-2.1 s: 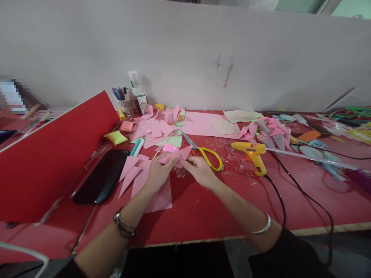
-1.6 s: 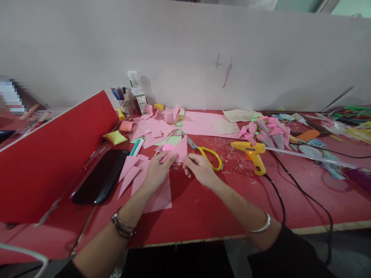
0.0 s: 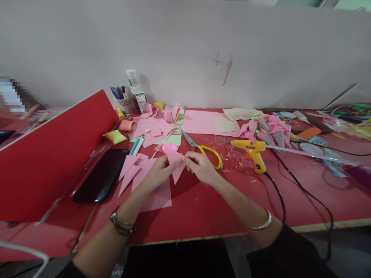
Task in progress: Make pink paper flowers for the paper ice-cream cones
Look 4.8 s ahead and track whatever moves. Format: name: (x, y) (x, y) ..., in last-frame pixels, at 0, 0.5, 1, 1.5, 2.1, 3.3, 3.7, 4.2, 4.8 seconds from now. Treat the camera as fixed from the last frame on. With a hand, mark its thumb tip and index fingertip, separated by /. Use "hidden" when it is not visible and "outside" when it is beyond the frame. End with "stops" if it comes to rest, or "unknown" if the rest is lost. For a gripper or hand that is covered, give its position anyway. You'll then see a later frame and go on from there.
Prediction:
small folded pink paper: (176, 164) (176, 159) (175, 162) (180, 165) (178, 162) (179, 158) (178, 156) (180, 156) (183, 159)
left hand: (181, 162)/(180, 165) (179, 155)/(172, 167) (170, 152)/(168, 163) (176, 160)/(170, 171) (182, 159)/(178, 167) (176, 160)/(183, 170) (183, 160)/(180, 169) (183, 162)/(181, 172) (182, 161)/(178, 174)
right hand: (182, 158)/(187, 168) (183, 156)/(188, 166) (177, 169)/(175, 158) (181, 158)/(184, 160) (183, 156)/(188, 167) (184, 156)/(188, 157) (184, 158)/(183, 153) (182, 159)/(184, 160) (182, 157)/(185, 166)

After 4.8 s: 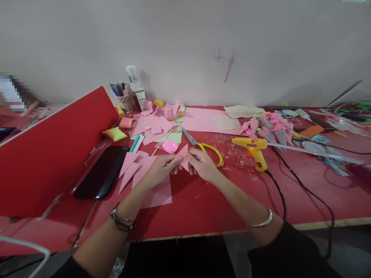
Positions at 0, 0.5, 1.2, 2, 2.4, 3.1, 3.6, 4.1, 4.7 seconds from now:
small folded pink paper: (183, 157) (183, 157) (184, 161) (182, 151) stops
pink paper sheet: (154, 185) (154, 185) (154, 185) (154, 185) (154, 185) (159, 203) (178, 198) (185, 211) (174, 199)
left hand: (183, 158)/(178, 171) (188, 164)/(185, 176) (185, 164)/(180, 176) (175, 150)/(172, 160) (167, 153)/(167, 143) (160, 247)/(164, 195) (173, 224)/(186, 207) (175, 225)/(180, 188) (173, 213)/(170, 178)
right hand: (183, 154)/(185, 163) (182, 155)/(188, 165) (188, 146)/(192, 162) (193, 143)/(195, 160) (200, 155)/(198, 151) (200, 156)/(198, 152) (191, 211)/(181, 211) (204, 215)/(200, 219) (174, 195)/(180, 194)

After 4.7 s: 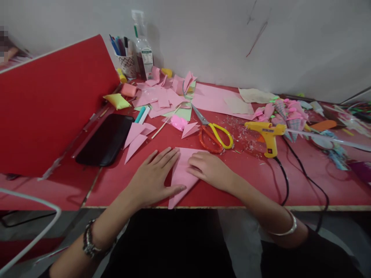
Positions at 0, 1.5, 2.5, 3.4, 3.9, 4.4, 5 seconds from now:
pink paper sheet: (185, 174) (183, 170) (183, 169) (185, 172) (188, 167) (189, 167) (189, 171)
left hand: (183, 186)/(180, 154) (182, 189)/(179, 155) (175, 195)/(181, 171) (173, 200)/(184, 177) (168, 199)/(182, 176) (166, 199)/(182, 176) (176, 211)/(187, 171)
right hand: (184, 171)/(189, 171) (180, 162)/(187, 167) (181, 161)/(187, 165) (182, 161)/(185, 164) (191, 209)/(177, 197) (210, 179)/(201, 171) (212, 180)/(206, 166)

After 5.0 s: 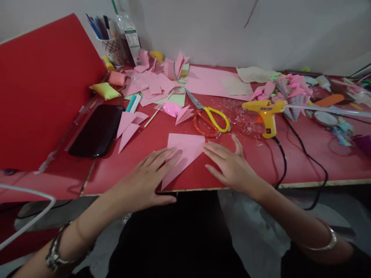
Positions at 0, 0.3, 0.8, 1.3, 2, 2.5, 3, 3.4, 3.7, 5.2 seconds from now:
pink paper sheet: (181, 154) (180, 157) (185, 155) (186, 163) (187, 169) (185, 162) (184, 162) (185, 162) (183, 163) (185, 165)
left hand: (172, 194)/(180, 156) (172, 191)/(177, 160) (178, 191)/(183, 177) (171, 191)/(180, 180) (169, 181)/(178, 180) (173, 174)/(166, 176) (162, 170)/(172, 159) (159, 177)/(180, 178) (155, 188)/(171, 181) (148, 195)/(166, 183)
right hand: (206, 163)/(201, 150) (193, 190)/(187, 170) (188, 194)/(187, 179) (190, 195)/(184, 170) (197, 181)/(189, 179) (191, 171)/(196, 174) (192, 167)/(195, 171) (191, 166)/(192, 168) (194, 168)/(186, 159) (212, 172)/(201, 161)

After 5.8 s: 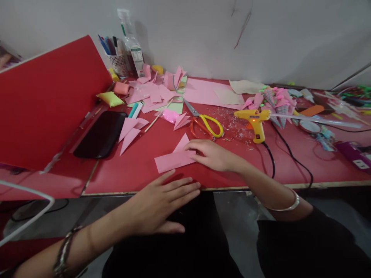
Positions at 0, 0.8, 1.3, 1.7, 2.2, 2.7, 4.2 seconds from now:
pink paper sheet: (177, 158) (175, 142) (170, 135) (180, 134) (186, 167) (190, 165) (175, 163)
left hand: (183, 229)/(197, 192) (172, 162)/(164, 128) (178, 150)/(178, 156) (156, 129)/(153, 143) (177, 159)/(179, 152) (175, 162)/(177, 152) (171, 170)/(181, 158)
right hand: (191, 155)/(181, 155) (191, 142)/(187, 144) (188, 136)/(182, 136) (199, 137)/(194, 137) (190, 149)/(184, 154) (190, 147)/(188, 148) (200, 162)/(195, 164)

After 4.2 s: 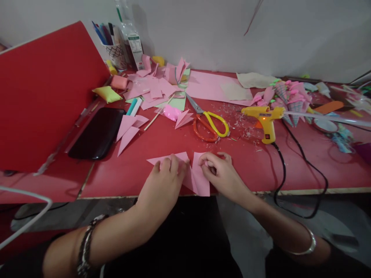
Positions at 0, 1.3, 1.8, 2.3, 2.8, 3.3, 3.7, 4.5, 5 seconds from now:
pink paper sheet: (177, 166) (173, 162) (175, 161) (177, 162) (178, 158) (186, 158) (193, 176) (182, 164) (183, 163)
pink paper strip offcut: (201, 175) (207, 163) (217, 144) (165, 84) (161, 86) stops
left hand: (172, 174)/(183, 160) (181, 207)/(200, 172) (189, 202)/(194, 168) (168, 168)/(167, 150) (167, 167)/(164, 159) (174, 169)/(177, 170) (156, 171)/(183, 171) (171, 174)/(171, 175) (170, 166)/(161, 172)
right hand: (204, 165)/(198, 167) (210, 169)/(205, 170) (222, 149)/(215, 148) (172, 84)/(165, 78) (181, 97)/(176, 99) (193, 170)/(186, 166) (203, 167)/(198, 176) (196, 171)/(196, 178) (195, 163)/(201, 172)

